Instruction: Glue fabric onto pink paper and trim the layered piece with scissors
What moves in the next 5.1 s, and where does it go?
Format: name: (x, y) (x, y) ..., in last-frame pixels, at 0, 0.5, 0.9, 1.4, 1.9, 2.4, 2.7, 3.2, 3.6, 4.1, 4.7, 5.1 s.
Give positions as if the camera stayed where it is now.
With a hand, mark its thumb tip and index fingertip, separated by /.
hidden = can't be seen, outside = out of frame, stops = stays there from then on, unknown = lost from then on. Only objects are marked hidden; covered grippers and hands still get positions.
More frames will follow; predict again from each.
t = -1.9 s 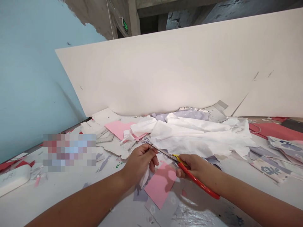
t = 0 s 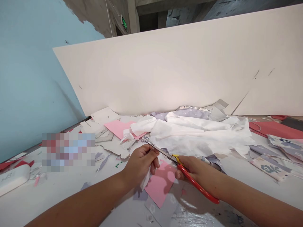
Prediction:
red and yellow handled scissors: (179, 164) (179, 164) (183, 155) (186, 153) (191, 143) (196, 138) (181, 162) (190, 156) (192, 156) (197, 157) (199, 157) (196, 157)
small white fabric piece: (146, 177) (146, 177) (146, 177) (162, 175) (170, 162) (174, 162) (174, 186) (177, 173) (167, 178) (167, 182) (167, 181) (168, 169)
left hand: (158, 149)/(157, 155) (158, 148)/(157, 156) (158, 148)/(157, 158) (175, 165)/(169, 176) (167, 164)/(166, 171) (158, 168)/(161, 169) (162, 185)/(170, 184) (170, 158)/(167, 165) (173, 159)/(161, 167) (172, 163)/(164, 171) (173, 167)/(174, 172) (176, 162)/(170, 168)
right hand: (177, 173)/(182, 176) (177, 174)/(184, 177) (177, 157)/(185, 167) (173, 163)/(178, 163) (181, 153)/(186, 152) (186, 141)/(185, 148) (179, 184)/(185, 180) (172, 165)/(183, 167) (173, 159)/(175, 160) (175, 161)/(185, 162) (176, 159)/(186, 161) (177, 163)/(183, 163)

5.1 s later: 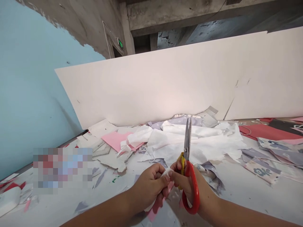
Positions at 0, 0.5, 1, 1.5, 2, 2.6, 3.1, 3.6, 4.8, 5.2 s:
red and yellow handled scissors: (187, 165) (183, 161) (176, 171) (175, 173) stops
small white fabric piece: (163, 180) (152, 178) (143, 175) (150, 166) (151, 161) (150, 162) (148, 164) (147, 168) (148, 169) (148, 171)
left hand: (170, 172)/(165, 179) (159, 164)/(156, 170) (151, 155)/(150, 163) (153, 161)/(152, 166) (152, 160)/(152, 165) (151, 163)/(151, 167) (152, 161)/(152, 166) (150, 160)/(151, 166) stops
right hand: (171, 172)/(177, 172) (173, 166)/(177, 167) (174, 188)/(175, 174) (172, 190)/(177, 179) (174, 187)/(178, 178) (174, 186)/(178, 178) (173, 182)/(180, 181) (173, 182)/(181, 183) (172, 185)/(179, 184) (171, 183)/(180, 186)

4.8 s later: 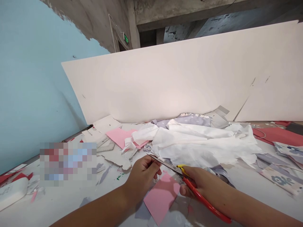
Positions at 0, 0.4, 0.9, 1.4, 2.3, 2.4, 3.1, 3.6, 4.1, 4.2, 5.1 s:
red and yellow handled scissors: (186, 178) (186, 177) (188, 171) (194, 165) (189, 171) (188, 171) (188, 173) (188, 175) (187, 174) (186, 174) (194, 165)
small white fabric piece: (156, 169) (156, 172) (157, 173) (169, 186) (159, 169) (158, 170) (159, 170) (158, 169) (158, 168) (158, 168) (173, 183)
left hand: (160, 159)/(159, 169) (158, 159)/(159, 169) (158, 158)/(158, 168) (177, 174)/(174, 186) (159, 158)/(159, 170) (159, 158)/(158, 170) (158, 159)/(159, 170) (159, 159)/(159, 169) (158, 157)/(158, 167) (158, 157)/(158, 166) (174, 181)/(175, 188)
right hand: (183, 188)/(190, 188) (181, 186)/(190, 190) (181, 176)/(187, 181) (179, 175)/(183, 172) (185, 191)/(191, 175) (184, 191)/(190, 175) (184, 188)/(187, 177) (183, 185)/(191, 184) (182, 187)/(196, 186) (181, 184)/(195, 185) (183, 176)/(182, 172)

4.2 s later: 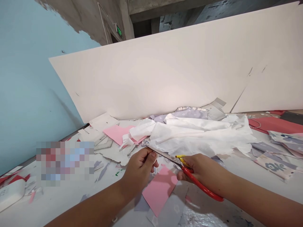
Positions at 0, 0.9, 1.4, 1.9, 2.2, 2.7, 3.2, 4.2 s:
red and yellow handled scissors: (183, 166) (191, 157) (191, 148) (201, 154) stops
small white fabric piece: (154, 163) (171, 176) (164, 161) (172, 164) (176, 172) (179, 169) (170, 171) (163, 190)
left hand: (154, 152)/(155, 161) (171, 175)/(172, 180) (159, 165)/(163, 167) (169, 166)/(171, 166) (168, 167)/(168, 169) (181, 184)/(175, 175) (163, 160)/(163, 165) (154, 184)/(154, 167)
right hand: (178, 176)/(192, 177) (180, 169)/(179, 165) (188, 154)/(191, 155) (175, 164)/(176, 164) (179, 177)/(179, 178) (172, 168)/(175, 180) (177, 156)/(179, 168) (179, 171)/(177, 166)

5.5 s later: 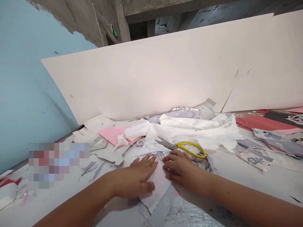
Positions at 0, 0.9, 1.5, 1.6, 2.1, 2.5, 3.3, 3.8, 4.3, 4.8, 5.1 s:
small white fabric piece: (156, 187) (157, 185) (158, 183) (160, 165) (161, 156) (159, 156) (159, 163) (161, 159) (161, 159) (158, 160) (155, 171)
left hand: (153, 182)/(158, 161) (151, 174)/(154, 169) (156, 168)/(156, 166) (155, 163)/(153, 157) (152, 156)/(150, 153) (149, 157)/(150, 152) (153, 160)/(147, 161) (152, 160)/(147, 158) (153, 163)/(150, 156) (149, 150)/(145, 162) (145, 164)/(140, 171)
right hand: (168, 175)/(164, 174) (170, 172)/(168, 172) (164, 169)/(169, 174) (167, 159)/(170, 166) (169, 150)/(169, 148) (169, 152)/(167, 154) (166, 158)/(177, 164) (168, 154)/(175, 151) (169, 151)/(175, 158) (168, 157)/(171, 158) (167, 169)/(171, 169)

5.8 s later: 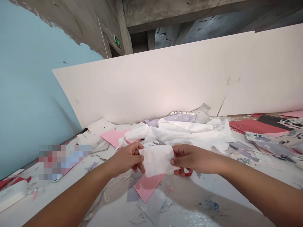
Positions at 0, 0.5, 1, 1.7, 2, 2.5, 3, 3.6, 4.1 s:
small white fabric piece: (158, 160) (186, 188) (187, 181) (145, 187) (142, 176) (142, 168) stops
small pink paper rectangle: (148, 186) (153, 179) (141, 166) (132, 171) (129, 167) (124, 149) (160, 193) (174, 182) (178, 183)
lavender patterned fabric piece: (154, 203) (154, 203) (154, 203) (133, 201) (133, 186) (127, 165) stops
left hand: (143, 159)/(145, 156) (147, 195)/(148, 172) (135, 172)/(137, 165) (133, 169)/(131, 171) (128, 166)/(125, 169) (130, 149)/(128, 152) (155, 191)/(156, 193) (163, 190)/(167, 190) (166, 194)/(176, 187)
right hand: (173, 162)/(178, 164) (203, 195)/(201, 194) (196, 180)/(194, 178) (166, 194)/(164, 195) (160, 186)/(152, 182) (154, 168)/(157, 167) (169, 181)/(168, 175) (188, 178)/(183, 175) (188, 163)/(191, 161)

